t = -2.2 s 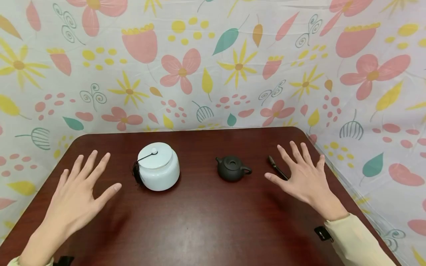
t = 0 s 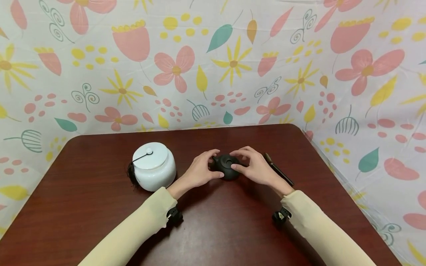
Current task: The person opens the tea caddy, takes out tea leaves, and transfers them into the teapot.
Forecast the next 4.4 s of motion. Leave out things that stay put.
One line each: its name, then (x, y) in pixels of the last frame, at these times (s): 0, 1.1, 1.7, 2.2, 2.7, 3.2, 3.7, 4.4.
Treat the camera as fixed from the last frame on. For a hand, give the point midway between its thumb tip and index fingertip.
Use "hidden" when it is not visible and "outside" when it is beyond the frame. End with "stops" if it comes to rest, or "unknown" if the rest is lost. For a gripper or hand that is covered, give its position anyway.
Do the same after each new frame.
small dark clay teapot lid: (228, 161) (228, 162) (228, 162) (228, 162) (229, 161) (236, 161) (246, 169) (257, 184)
right hand: (238, 161) (234, 161) (234, 161) (234, 161) (235, 159) (242, 159) (253, 166) (263, 182)

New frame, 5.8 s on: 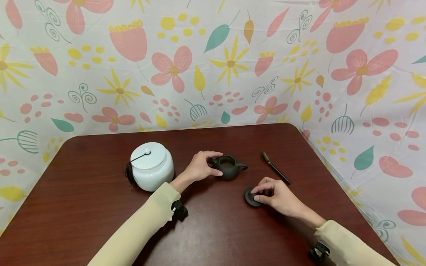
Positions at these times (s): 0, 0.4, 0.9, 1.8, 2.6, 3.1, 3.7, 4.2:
left hand: (230, 164) (230, 165) (228, 161) (215, 171) (185, 172) (158, 157) (152, 149) (155, 150)
right hand: (259, 196) (259, 195) (256, 187) (233, 177) (210, 171) (194, 170) (177, 164) (170, 160)

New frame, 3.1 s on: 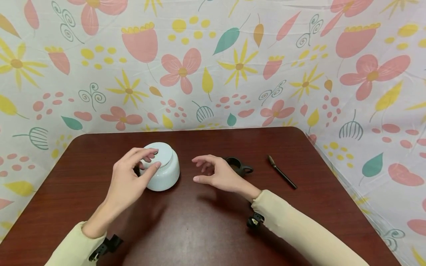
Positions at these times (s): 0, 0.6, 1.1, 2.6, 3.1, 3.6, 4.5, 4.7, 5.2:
white tea caddy lid with tassel: (156, 154) (156, 154) (155, 155) (155, 155) (151, 150) (146, 148) (131, 151) (126, 155) (110, 164)
left hand: (165, 157) (159, 149) (162, 150) (164, 151) (158, 145) (152, 143) (137, 146) (132, 149) (117, 158)
right hand: (200, 171) (183, 165) (176, 160) stops

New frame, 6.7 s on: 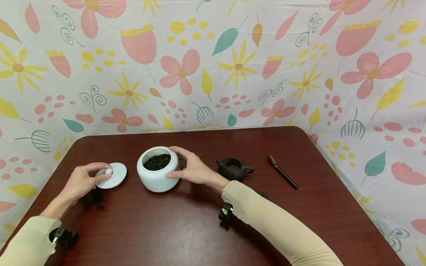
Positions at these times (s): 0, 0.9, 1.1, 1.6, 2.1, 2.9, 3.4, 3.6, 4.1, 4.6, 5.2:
left hand: (118, 171) (119, 171) (119, 171) (118, 170) (111, 166) (134, 161) (143, 163) (145, 164) (149, 166) stops
right hand: (174, 161) (175, 161) (174, 162) (180, 161) (201, 162) (231, 162) (253, 160) (262, 161) (280, 165) (289, 170) (292, 173)

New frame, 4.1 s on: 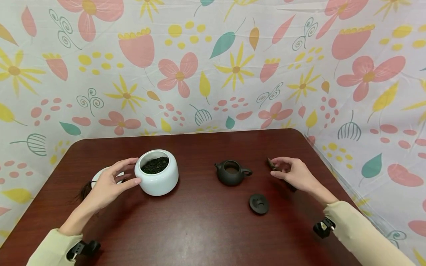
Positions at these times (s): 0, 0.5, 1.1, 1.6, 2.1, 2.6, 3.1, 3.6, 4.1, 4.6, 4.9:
dark long-handled tea scoop: (279, 172) (279, 172) (279, 172) (281, 174) (279, 174) (276, 175) (276, 174) (277, 172) (277, 167) (277, 161) (275, 159)
right hand: (278, 167) (287, 172) (290, 175) (291, 178) (290, 179) (290, 181) (291, 179) (293, 174) (292, 163) (292, 157) (291, 154)

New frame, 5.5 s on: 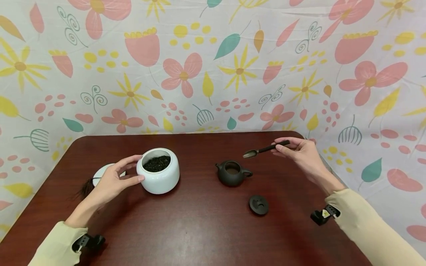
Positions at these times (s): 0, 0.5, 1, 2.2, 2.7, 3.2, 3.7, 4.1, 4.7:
dark long-handled tea scoop: (266, 149) (240, 144) (218, 142) (166, 148) (165, 151) (161, 152) stops
right hand: (282, 144) (256, 139) (233, 137) (177, 142) (172, 147) (166, 149) stops

